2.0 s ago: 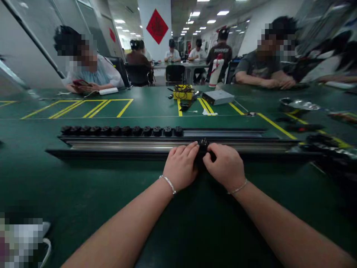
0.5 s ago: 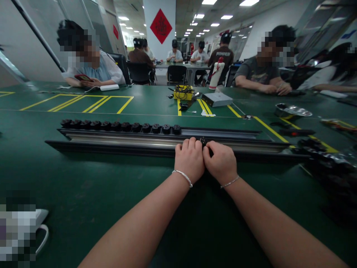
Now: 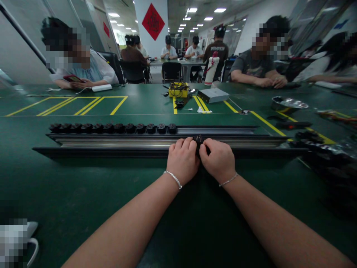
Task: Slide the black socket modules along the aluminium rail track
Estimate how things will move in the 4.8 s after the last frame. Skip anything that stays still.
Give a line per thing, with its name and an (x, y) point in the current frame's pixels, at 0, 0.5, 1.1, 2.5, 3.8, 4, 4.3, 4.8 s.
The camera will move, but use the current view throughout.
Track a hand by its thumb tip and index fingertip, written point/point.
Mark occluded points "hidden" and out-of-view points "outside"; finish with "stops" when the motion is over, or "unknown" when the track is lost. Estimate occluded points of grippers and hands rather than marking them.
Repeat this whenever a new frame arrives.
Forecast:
black socket module: (199, 140) (200, 140) (201, 140) (202, 140) (205, 140) stops
left hand: (198, 153)/(196, 147) (199, 155)/(198, 148) (199, 156)/(198, 148) (200, 157)/(200, 147) (201, 159)/(202, 145) stops
right hand: (203, 146)/(204, 151) (204, 145)/(205, 150) (205, 144)/(206, 145) (205, 145)/(207, 149) (207, 144)/(210, 148) (207, 144)/(210, 142) (207, 143)/(209, 138) (206, 144)/(208, 138)

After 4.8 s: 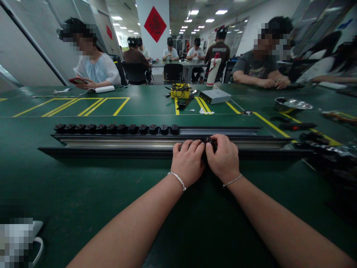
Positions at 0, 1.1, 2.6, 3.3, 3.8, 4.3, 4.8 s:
black socket module: (209, 141) (210, 141) (213, 142) (214, 142) stops
left hand: (204, 159)/(206, 146) (203, 160)/(206, 150) (204, 163)/(210, 147) (214, 156)/(213, 151) (210, 158)/(211, 151) stops
right hand: (209, 145)/(211, 139) (220, 146)/(214, 147) (221, 151)/(218, 150) (221, 151)/(218, 151) (221, 150)/(219, 151) stops

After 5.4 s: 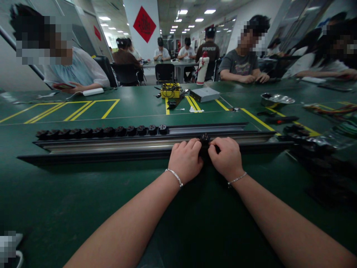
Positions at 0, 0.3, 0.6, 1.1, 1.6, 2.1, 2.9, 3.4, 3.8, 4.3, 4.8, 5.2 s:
right hand: (212, 146)/(211, 149) (212, 145)/(212, 149) (212, 146)/(211, 149) (213, 145)/(212, 149) (214, 145)/(213, 149) (214, 145)/(213, 149) (214, 145)/(213, 150) (214, 145)/(213, 149) (214, 144)/(212, 141) (215, 144)/(213, 143) stops

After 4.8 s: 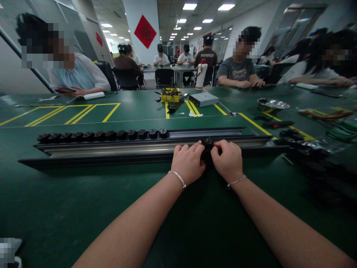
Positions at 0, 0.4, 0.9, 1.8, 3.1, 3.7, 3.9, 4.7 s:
right hand: (215, 147)/(214, 148) (215, 148)/(212, 148) (219, 148)/(213, 151) (218, 149)/(216, 152) (220, 147)/(217, 151) (221, 147)/(217, 151) stops

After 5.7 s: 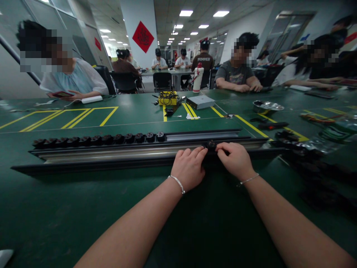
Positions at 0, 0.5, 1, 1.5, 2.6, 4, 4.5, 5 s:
left hand: (202, 167)/(208, 150) (202, 167)/(209, 150) (202, 167)/(208, 150) (202, 167)/(208, 151) (202, 166)/(208, 150) (209, 163)/(211, 152) stops

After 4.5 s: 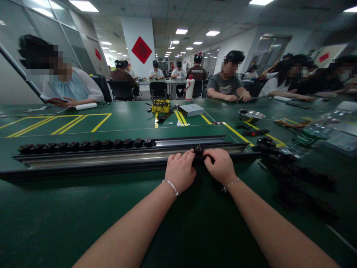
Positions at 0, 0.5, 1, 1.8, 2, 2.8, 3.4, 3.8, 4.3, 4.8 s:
black socket module: (199, 150) (200, 150) (200, 150) (203, 150) (204, 150) (205, 150) (206, 150) (208, 150) stops
left hand: (192, 167)/(195, 156) (193, 168)/(197, 156) (197, 172)/(200, 156) (197, 173)/(202, 156) (197, 174)/(203, 156) (204, 171)/(206, 160) (202, 171)/(206, 157) stops
right hand: (207, 158)/(203, 157) (209, 157)/(204, 157) (208, 156)/(204, 156) (211, 155)/(207, 157) (212, 155)/(208, 157) (212, 154)/(209, 156) (214, 154)/(211, 156) stops

